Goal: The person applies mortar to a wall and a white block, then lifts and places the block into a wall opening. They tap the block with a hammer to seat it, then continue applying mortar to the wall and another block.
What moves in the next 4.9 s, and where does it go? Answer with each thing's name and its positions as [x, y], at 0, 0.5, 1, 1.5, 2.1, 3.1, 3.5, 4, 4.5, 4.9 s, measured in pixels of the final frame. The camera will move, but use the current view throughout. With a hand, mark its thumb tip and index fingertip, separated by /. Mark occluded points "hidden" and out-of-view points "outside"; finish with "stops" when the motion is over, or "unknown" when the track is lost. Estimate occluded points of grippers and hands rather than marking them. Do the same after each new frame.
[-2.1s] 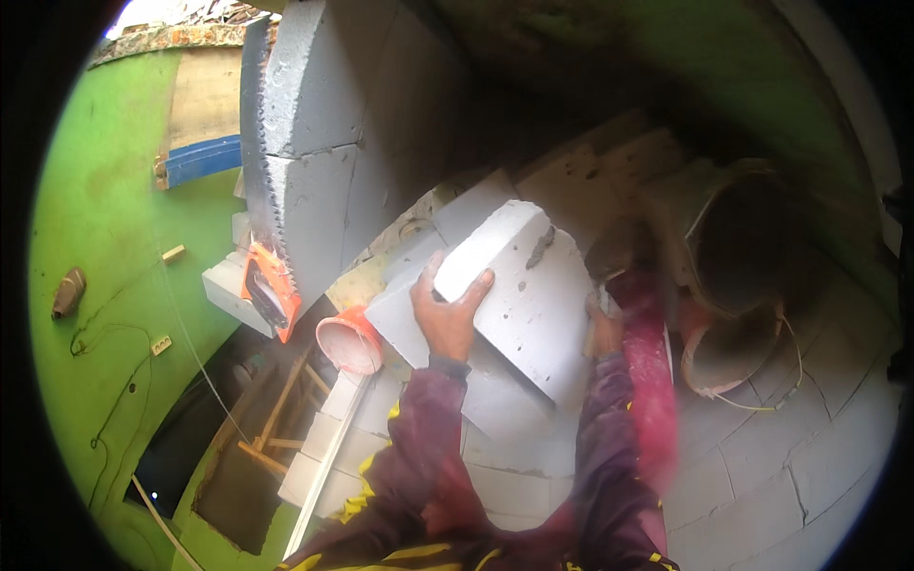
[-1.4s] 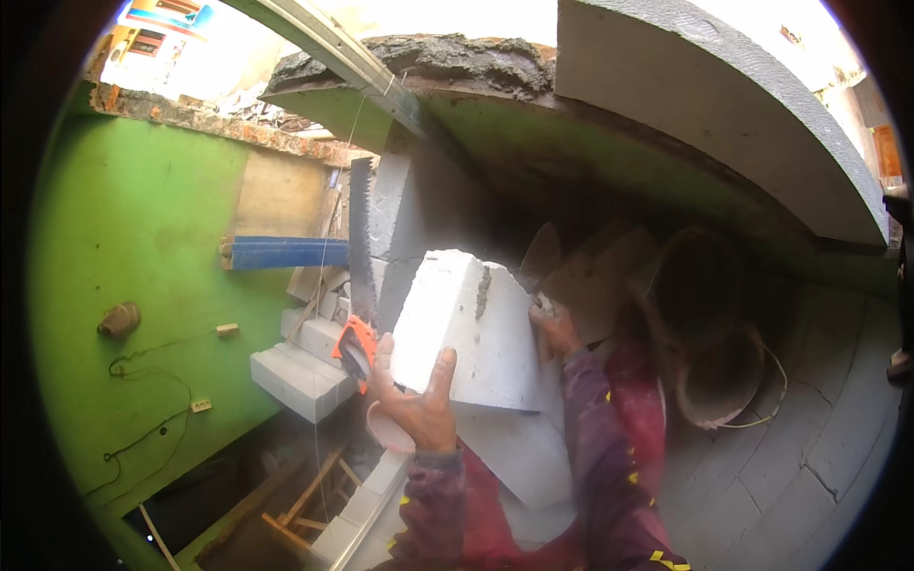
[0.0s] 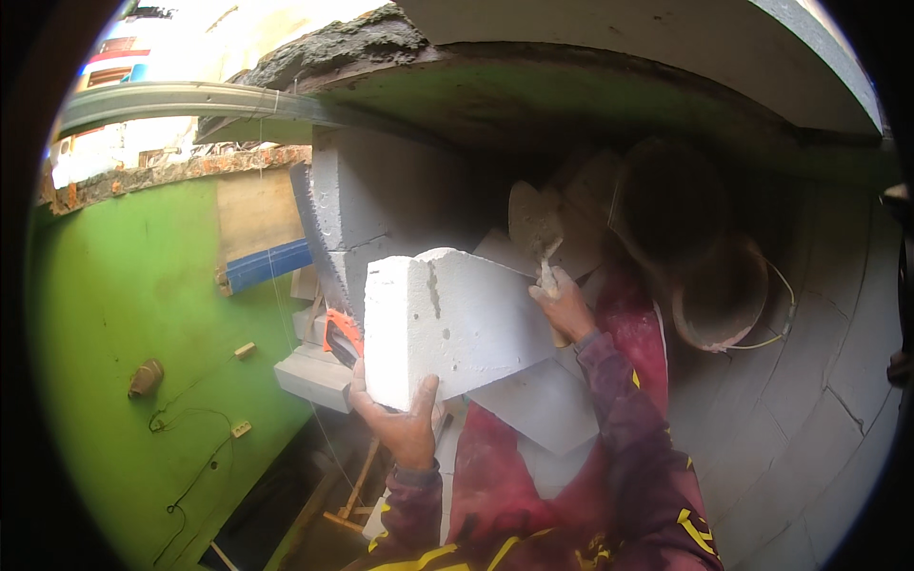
white aerated concrete block: [450, 325] [454, 297] [460, 292] [463, 296] [466, 351] [526, 341] [529, 340] [525, 340] [520, 336] [500, 345]
masonry trowel with wooden handle: [537, 236] [531, 229] [551, 287] [525, 287] [497, 291] [717, 322] [693, 312] [707, 307] [723, 314] [568, 320]
left hand: [432, 378]/[365, 359] [441, 339]/[368, 322] [455, 334]/[392, 303] [447, 341]/[387, 301] [432, 421]/[431, 367] [471, 412]/[448, 348] [486, 416]/[445, 344] [470, 406]/[435, 329] [470, 384]/[443, 323] [464, 384]/[430, 323]
right hand: [533, 291]/[545, 277] [533, 288]/[548, 269] [534, 354]/[543, 340] [507, 355]/[519, 328] [510, 382]/[509, 340] [717, 354]/[724, 349] [685, 335]/[690, 334] [686, 340]/[683, 335] [693, 345]/[686, 333] [541, 361]/[546, 348]

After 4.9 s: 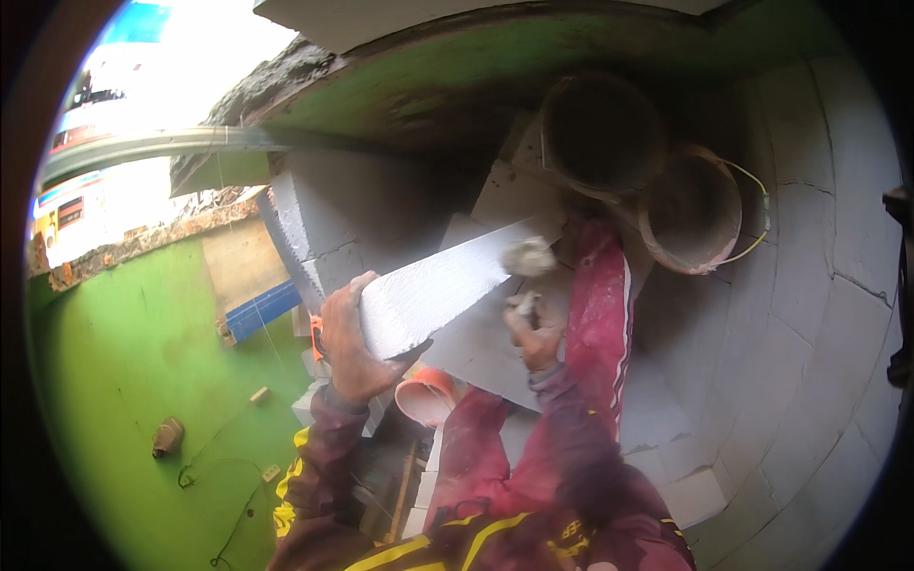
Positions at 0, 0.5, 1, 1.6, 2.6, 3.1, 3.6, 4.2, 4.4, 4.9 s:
white aerated concrete block: [446, 290] [421, 301] [401, 302] [393, 294] [385, 299] [382, 301] [387, 302] stops
masonry trowel with wooden handle: [528, 267] [470, 335] [456, 341] [480, 320] [463, 323] [477, 314] [459, 315] [489, 275] [475, 272] [424, 334]
left hand: [423, 339]/[371, 277] [402, 350]/[349, 304] [402, 350]/[340, 310] [394, 342]/[331, 304] [389, 346]/[328, 313] [390, 349]/[326, 316] [393, 353]/[328, 321] [392, 360]/[331, 328] [395, 361]/[331, 329] [398, 355]/[333, 324]
right hand: [512, 314]/[514, 301] [474, 357]/[478, 338] [489, 363]/[488, 351] [521, 358]/[528, 355] [506, 363]/[513, 353] [506, 367]/[514, 352] [502, 358]/[511, 344] [505, 347]/[510, 329] [504, 332]/[512, 313] [468, 386]/[468, 370]

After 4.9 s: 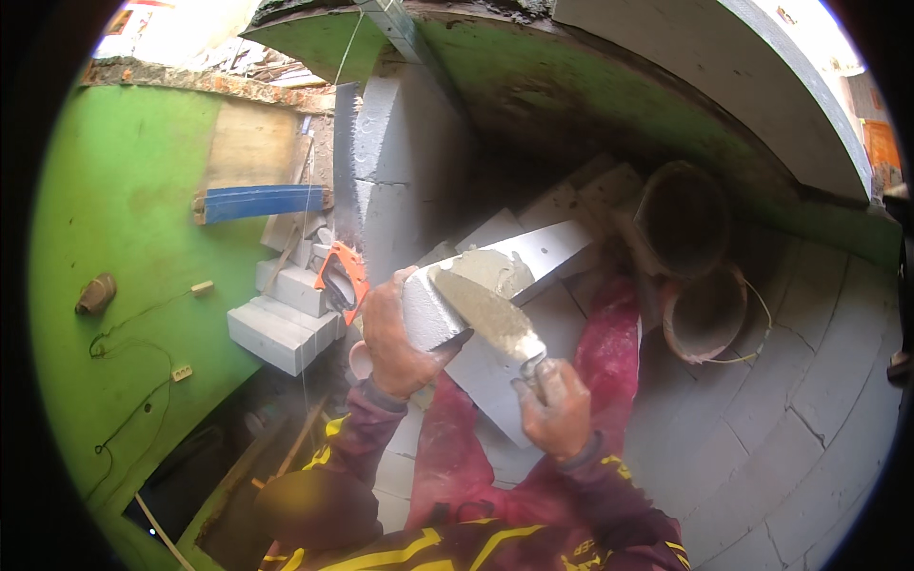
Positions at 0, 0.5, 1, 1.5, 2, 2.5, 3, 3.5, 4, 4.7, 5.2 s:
white aerated concrete block: [488, 278] [497, 274] [495, 264] [506, 262] [501, 253] [501, 256] [487, 262] [487, 266] [487, 267] [499, 258] [501, 252]
masonry trowel with wooden handle: [494, 320] [514, 269] [695, 344] [678, 324] [698, 326] [650, 288] [522, 308] [535, 303] [556, 268] [699, 318] [682, 306]
left hand: [463, 332]/[413, 270] [455, 331]/[394, 265] [414, 299]/[356, 236] [423, 302]/[357, 238] [409, 304]/[352, 239] [440, 318]/[380, 249] [421, 330]/[370, 263] [424, 333]/[369, 265] [427, 327]/[382, 269] [415, 322]/[366, 258] [414, 318]/[356, 252]
right hand: [520, 387]/[529, 372] [521, 336]/[533, 324] [686, 384]/[692, 382] [668, 346]/[664, 348] [674, 348]/[667, 342] [630, 329]/[624, 322] [540, 318]/[548, 311] [542, 321]/[548, 315] [563, 299]/[570, 294] [688, 347]/[692, 351] [676, 319]/[670, 329]

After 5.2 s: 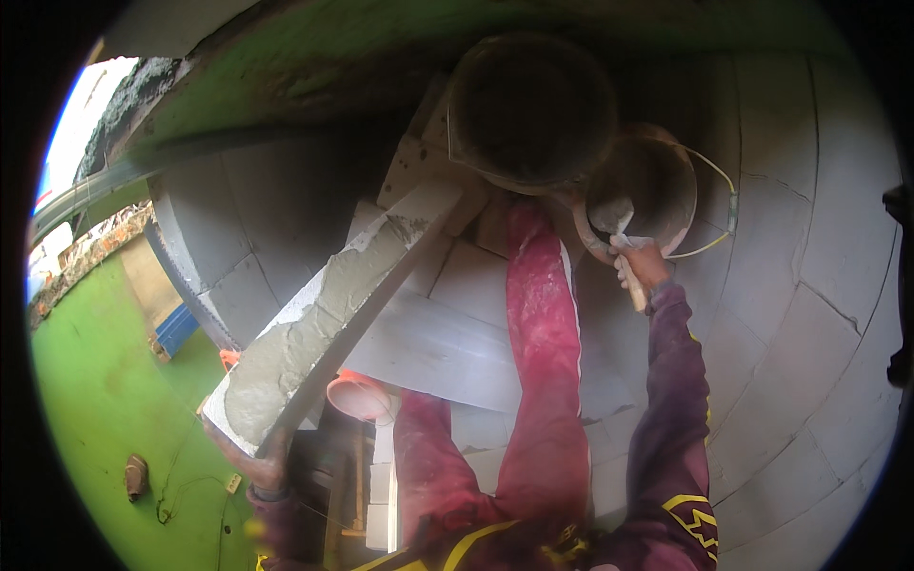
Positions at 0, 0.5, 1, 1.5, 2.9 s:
white aerated concrete block: [336, 303] [334, 308] [320, 321] [333, 326] [320, 325]
masonry trowel with wooden handle: [615, 221] [653, 233] [467, 226] [446, 237] [451, 204]
left hand: [280, 430]/[212, 400] [278, 420]/[220, 391] [295, 419]/[222, 397] [293, 429]/[242, 405] [304, 428]/[230, 400]
right hand: [614, 241]/[613, 254] [630, 264]/[622, 266] [465, 286]/[461, 281] [468, 261]/[472, 251] [465, 254]/[474, 245]

